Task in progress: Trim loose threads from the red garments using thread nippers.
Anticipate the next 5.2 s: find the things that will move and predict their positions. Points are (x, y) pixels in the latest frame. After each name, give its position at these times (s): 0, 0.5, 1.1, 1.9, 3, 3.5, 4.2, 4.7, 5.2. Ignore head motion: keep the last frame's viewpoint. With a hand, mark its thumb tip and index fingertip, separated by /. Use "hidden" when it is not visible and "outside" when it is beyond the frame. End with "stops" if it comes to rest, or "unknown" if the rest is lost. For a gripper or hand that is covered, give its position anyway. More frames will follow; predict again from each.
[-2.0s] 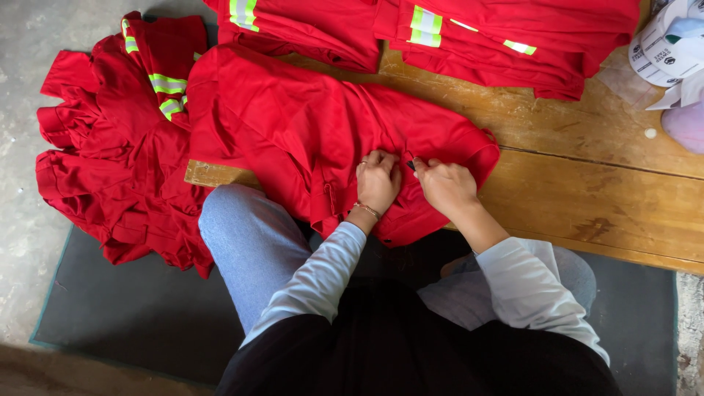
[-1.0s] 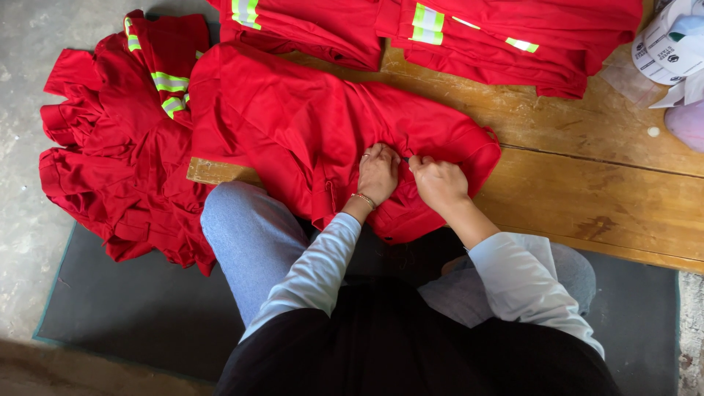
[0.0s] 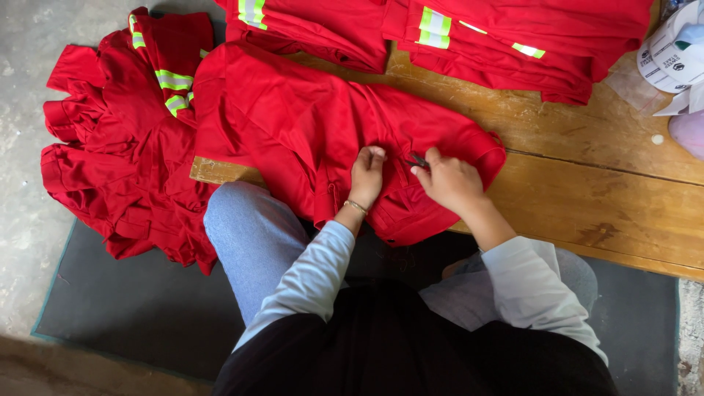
thread nippers with black blades: (420, 163) (453, 154) (408, 172) (405, 167) (402, 165) (423, 174) (414, 183) stops
left hand: (380, 153)/(384, 153) (434, 255)/(440, 246) (385, 163)/(381, 165) (387, 163)/(383, 163) (390, 162)/(387, 164) (391, 190)/(396, 179) (391, 176)/(393, 172) (396, 180)/(395, 179) (393, 175)/(397, 176)
right hand: (417, 172)/(431, 163) (447, 158)/(453, 154) (413, 182)/(410, 167) (411, 180)/(413, 168) (411, 176)/(411, 166) (426, 181)/(425, 167) (422, 193)/(421, 180) stops

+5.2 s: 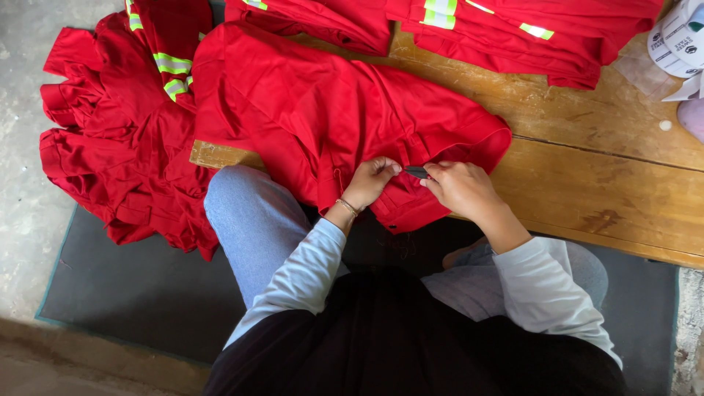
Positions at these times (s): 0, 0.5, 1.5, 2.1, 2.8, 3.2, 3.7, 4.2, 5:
thread nippers with black blades: (418, 172) (415, 171) (457, 160) (437, 170) (434, 168) (425, 169) (425, 169) (460, 148) (468, 131)
left hand: (398, 167)/(402, 168) (401, 172)/(403, 171) (420, 172)/(419, 164) (419, 166)/(416, 167) (412, 160)/(412, 162) (409, 155)/(410, 156) (410, 156)/(411, 158) (398, 181)/(403, 145) (400, 151)/(398, 155)
right hand: (428, 183)/(425, 170) (425, 181)/(424, 170) (460, 174)/(464, 156) (445, 182)/(452, 176) (443, 180)/(448, 178) (424, 178)/(429, 175) (425, 176)/(429, 178) (458, 168)/(462, 137) (466, 142)/(475, 136)

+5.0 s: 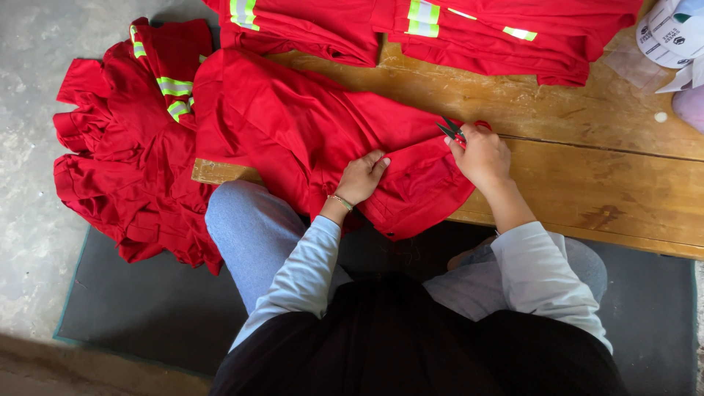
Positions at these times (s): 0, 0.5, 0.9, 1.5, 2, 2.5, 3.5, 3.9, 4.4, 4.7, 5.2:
red work trousers: (332, 141) (334, 140) (332, 141) (331, 141) (332, 142) (330, 141) (327, 142) (329, 137) (327, 133) (327, 135) (320, 131)
thread nippers with black blades: (454, 133) (457, 132) (417, 151) (408, 152) (406, 150) (396, 157) (418, 146) (451, 134) (473, 112) (489, 108) (416, 148)
left hand: (389, 157)/(388, 161) (402, 159)/(402, 145) (387, 147)/(384, 147) (385, 142)/(382, 142) (390, 143)/(383, 144) (379, 139)/(377, 139) (377, 162)/(380, 162) (392, 213)/(387, 200) (420, 253)/(399, 250) (331, 181)/(331, 173) (316, 167)/(313, 148)
right hand: (453, 144)/(462, 138) (452, 141)/(463, 138) (419, 163)/(425, 148) (409, 167)/(419, 156) (409, 165)/(421, 154) (400, 168)/(406, 164) (409, 157)/(422, 140) (451, 146)/(453, 121) (477, 130)/(486, 120) (489, 119)/(496, 112) (419, 153)/(420, 130)

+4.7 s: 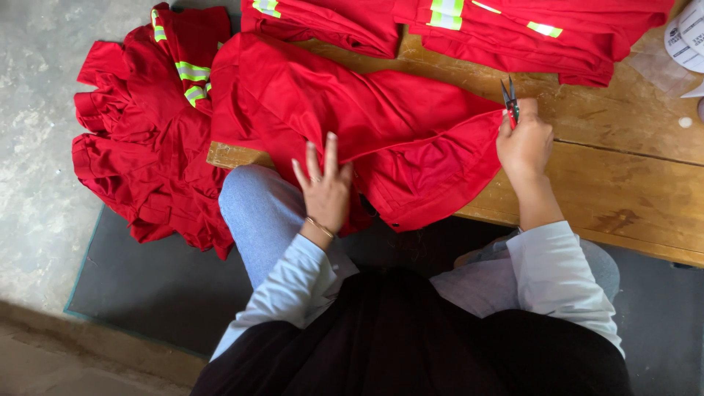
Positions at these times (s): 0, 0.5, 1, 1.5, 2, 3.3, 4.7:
red work trousers: (347, 124) (339, 121) (350, 117) (363, 112) (376, 116) (380, 120) (370, 128)
thread nippers with black blades: (512, 106) (435, 142) (520, 108) (551, 104) (488, 138) (476, 141) (441, 167)
left hand: (347, 170)/(348, 162) (331, 158)/(329, 138) (364, 158)/(361, 140) (404, 171)/(398, 175) (410, 207)/(410, 204) (446, 217)/(434, 207) (399, 214)/(392, 215)
right hand: (511, 117)/(518, 110) (437, 147)/(440, 124) (525, 128)/(529, 113) (547, 120)/(551, 111) (490, 145)/(489, 127) (480, 153)/(482, 136) (444, 178)/(446, 160)

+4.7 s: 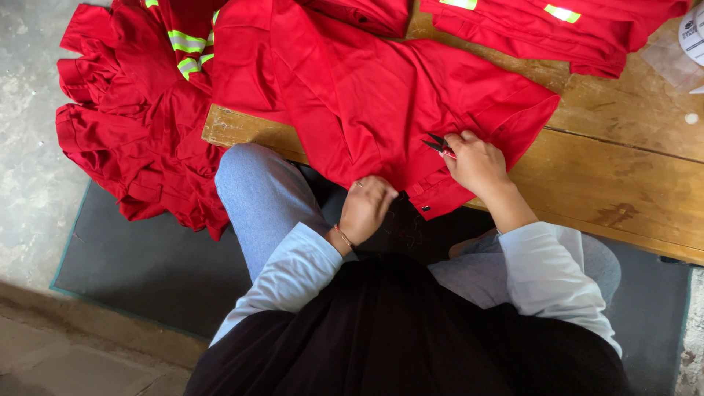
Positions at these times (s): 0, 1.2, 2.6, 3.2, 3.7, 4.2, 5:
thread nippers with black blades: (442, 146) (420, 177) (418, 166) (402, 156) (398, 158) (404, 144) (403, 146)
left hand: (398, 192)/(391, 193) (382, 170)/(380, 169) (400, 168)/(402, 166) (372, 178)/(373, 171) (382, 167)/(381, 162) (388, 160)/(390, 163) (383, 173)/(379, 152)
right hand: (445, 157)/(447, 139) (415, 189)/(420, 174) (401, 171)/(411, 170) (384, 177)/(395, 153) (389, 172)/(393, 163) (399, 163)/(399, 149) (398, 163)/(398, 151)

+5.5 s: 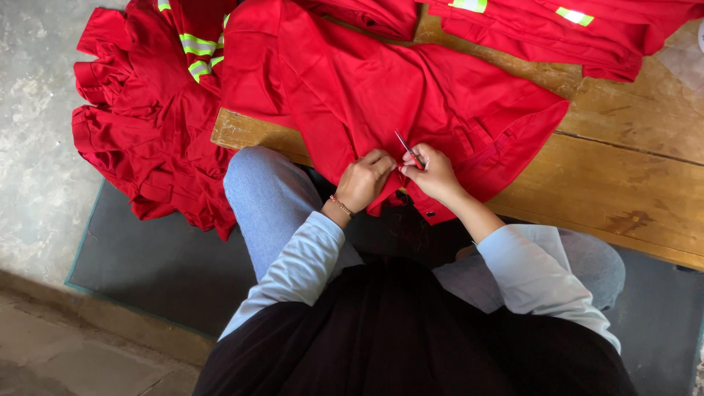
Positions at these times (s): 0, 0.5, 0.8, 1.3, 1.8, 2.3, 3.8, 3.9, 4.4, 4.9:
thread nippers with black blades: (409, 151) (413, 157) (399, 172) (399, 171) (397, 172) (425, 158) (406, 168) (404, 166) (403, 167) (413, 168)
left hand: (393, 168)/(396, 168) (387, 163)/(387, 161) (386, 163)/(389, 162) (388, 164)/(390, 163) (388, 165)/(390, 164) (389, 174)/(383, 177) (403, 166)/(399, 165) stops
right hand: (405, 171)/(405, 158) (404, 171)/(410, 150) (407, 181)/(414, 171) (406, 181)/(417, 172) (407, 179)/(415, 177) (418, 165)/(431, 161) (414, 178)/(403, 163) (414, 177)/(406, 164) (414, 178)/(404, 163) (418, 174)/(409, 156)

